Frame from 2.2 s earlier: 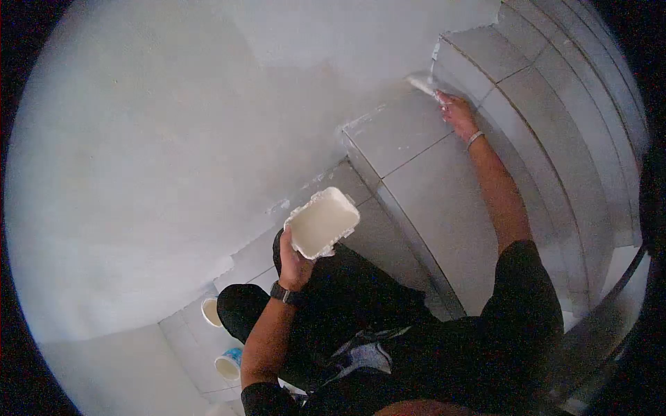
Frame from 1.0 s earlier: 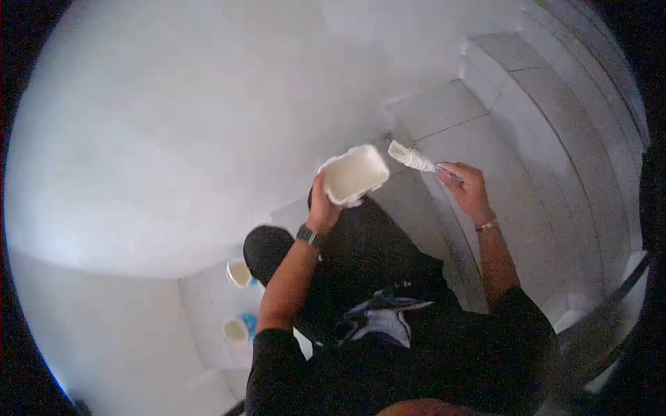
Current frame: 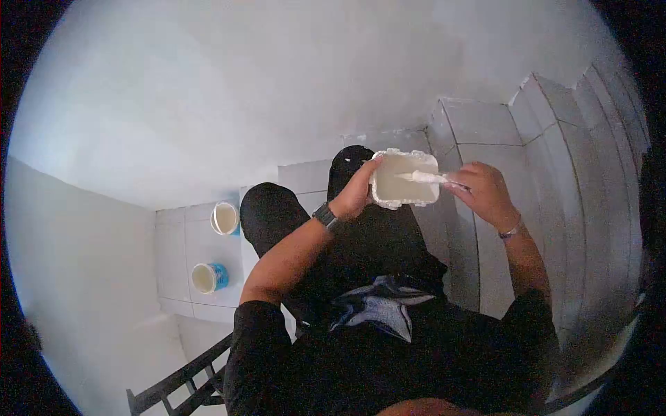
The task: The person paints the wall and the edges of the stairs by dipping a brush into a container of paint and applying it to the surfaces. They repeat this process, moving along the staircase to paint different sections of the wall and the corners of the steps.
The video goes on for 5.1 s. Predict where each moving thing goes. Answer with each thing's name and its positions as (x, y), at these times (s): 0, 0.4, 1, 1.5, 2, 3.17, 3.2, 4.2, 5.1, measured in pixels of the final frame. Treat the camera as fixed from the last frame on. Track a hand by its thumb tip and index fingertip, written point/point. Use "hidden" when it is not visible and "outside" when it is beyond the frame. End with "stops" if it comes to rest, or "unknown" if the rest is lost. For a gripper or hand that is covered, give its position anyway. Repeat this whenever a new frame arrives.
white paint brush: (427, 178) (436, 188) (508, 92) (478, 121) (488, 96) (484, 117) (488, 115) (513, 71) (475, 120)
right hand: (451, 187)/(451, 179) (455, 202)/(448, 206) (514, 106)/(506, 108) (486, 131)/(481, 145) (496, 112)/(491, 116) (493, 122)/(489, 135) (495, 119)/(491, 133) (523, 94)/(512, 97) (482, 129)/(478, 137)

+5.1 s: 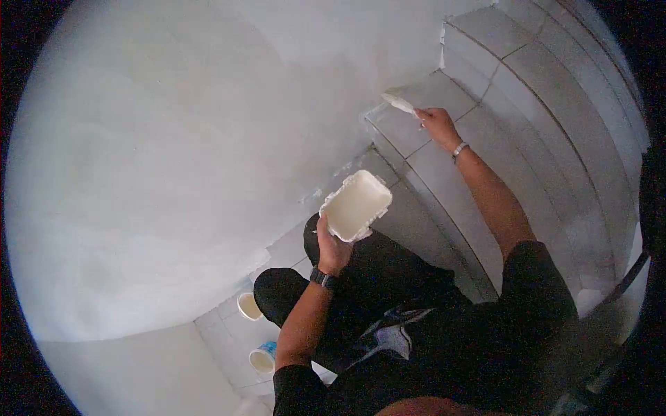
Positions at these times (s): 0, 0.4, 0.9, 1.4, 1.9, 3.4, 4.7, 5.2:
white paint brush: (404, 105) (406, 28) (401, 44) (403, 83) (405, 103) (368, 194) (391, 40) (392, 85)
white rectangular paint container: (356, 206) (356, 205) (356, 205) (356, 205) (356, 205) (351, 207) (346, 183) (349, 184)
left hand: (324, 212)/(347, 200) (322, 212)/(344, 201) (323, 211)/(346, 199) (323, 210)/(347, 198) (322, 210)/(345, 196) (324, 207)/(341, 197) (319, 192)/(337, 180) (319, 191)/(338, 180)
right hand: (414, 110)/(416, 119) (431, 46)/(421, 51) (423, 60)/(417, 67) (415, 89)/(420, 99) (419, 107)/(422, 111) (392, 196)/(384, 186) (410, 60)/(402, 65) (401, 92)/(406, 93)

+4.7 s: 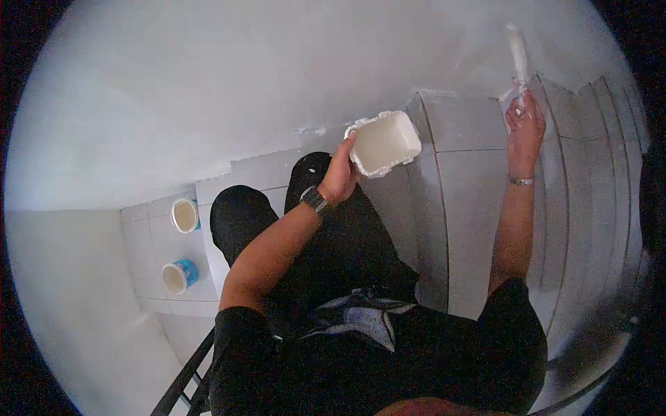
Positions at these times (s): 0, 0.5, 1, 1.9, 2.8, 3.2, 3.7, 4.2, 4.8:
white paint brush: (520, 64) (473, 88) (461, 103) (467, 106) (462, 109) (507, 72) (497, 76) (475, 112) (478, 95)
white rectangular paint container: (383, 144) (387, 147) (389, 148) (392, 148) stops
left hand: (351, 135)/(372, 134) (355, 135)/(376, 135) (354, 138)/(378, 137) (358, 138)/(384, 138) stops
right hand: (522, 92)/(510, 88) (478, 101)/(477, 103) (468, 116)/(466, 119) (474, 115)/(472, 125) (468, 117)/(468, 130) (519, 98)/(506, 96) (505, 93)/(500, 92) (481, 119)/(478, 131) (485, 109)/(482, 115)

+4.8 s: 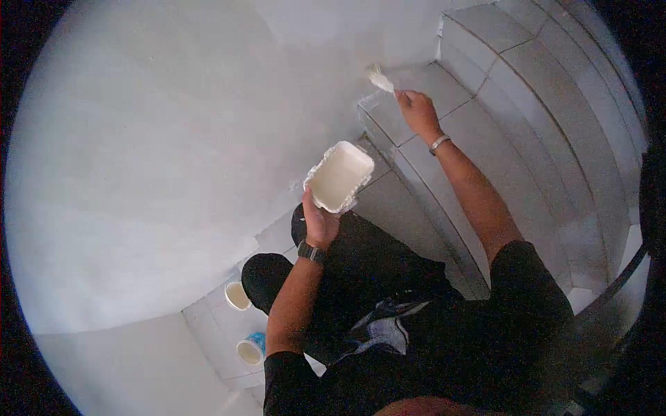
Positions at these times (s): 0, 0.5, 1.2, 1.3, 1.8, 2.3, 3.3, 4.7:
white paint brush: (385, 83) (379, 38) (385, 32) (376, 59) (370, 143) (340, 169) (371, 174) (385, 47)
white rectangular paint container: (339, 177) (340, 177) (340, 177) (340, 178) (340, 178) (338, 176) (338, 179) (328, 199)
left hand: (307, 185)/(329, 171) (308, 184)/(332, 170) (307, 184)/(329, 170) (308, 185)/(330, 170) (305, 183)/(327, 170) (310, 174)/(330, 168) (310, 183)/(329, 171) (294, 208)/(316, 192)
right hand: (397, 92)/(402, 96) (399, 57)/(394, 66) (402, 54)/(397, 58) (396, 72)/(395, 73) (399, 148)/(398, 137) (374, 167)/(357, 161) (399, 178)/(395, 183) (407, 62)/(400, 61)

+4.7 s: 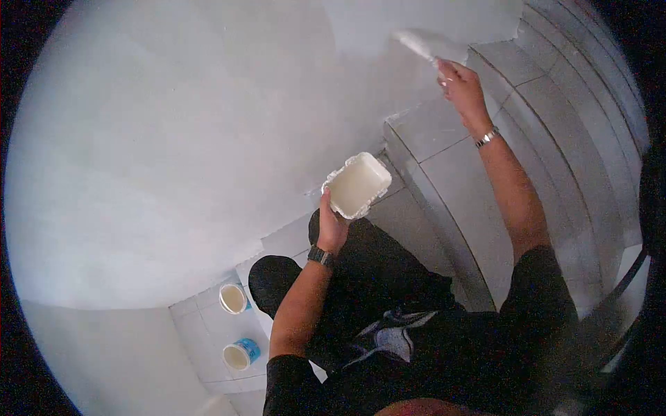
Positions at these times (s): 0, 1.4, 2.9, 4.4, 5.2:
white paint brush: (421, 49) (409, 32) (393, 146) (373, 172) (438, 120)
left hand: (324, 189)/(345, 179) (324, 189)/(347, 179) (326, 186)/(346, 178) (331, 176)/(349, 173) (327, 184)/(349, 176)
right hand: (439, 61)/(432, 63) (431, 53)/(425, 62) (417, 159)/(415, 149) (396, 174)/(397, 170) (454, 130)/(450, 137)

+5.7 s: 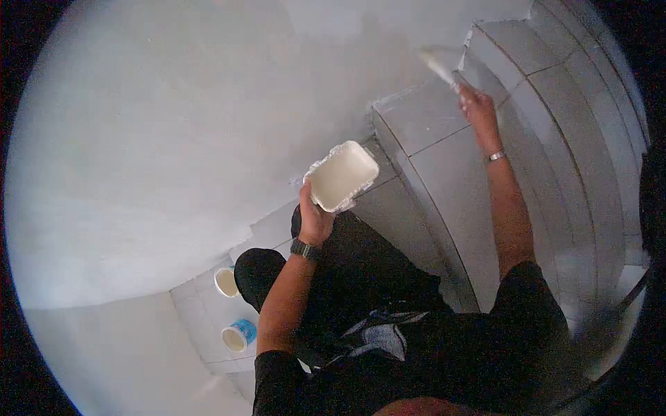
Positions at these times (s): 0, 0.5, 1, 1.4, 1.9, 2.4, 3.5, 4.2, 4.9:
white paint brush: (444, 73) (444, 49) (425, 104) (437, 56) (435, 98) (441, 59) (433, 100) (426, 95) (421, 96)
right hand: (460, 85)/(455, 93) (458, 66)/(449, 76) (434, 107)/(439, 114) (450, 72)/(445, 81) (443, 102)/(447, 114) (455, 71)/(455, 82) (441, 103)/(448, 116) (436, 101)/(441, 109) (433, 103)/(441, 111)

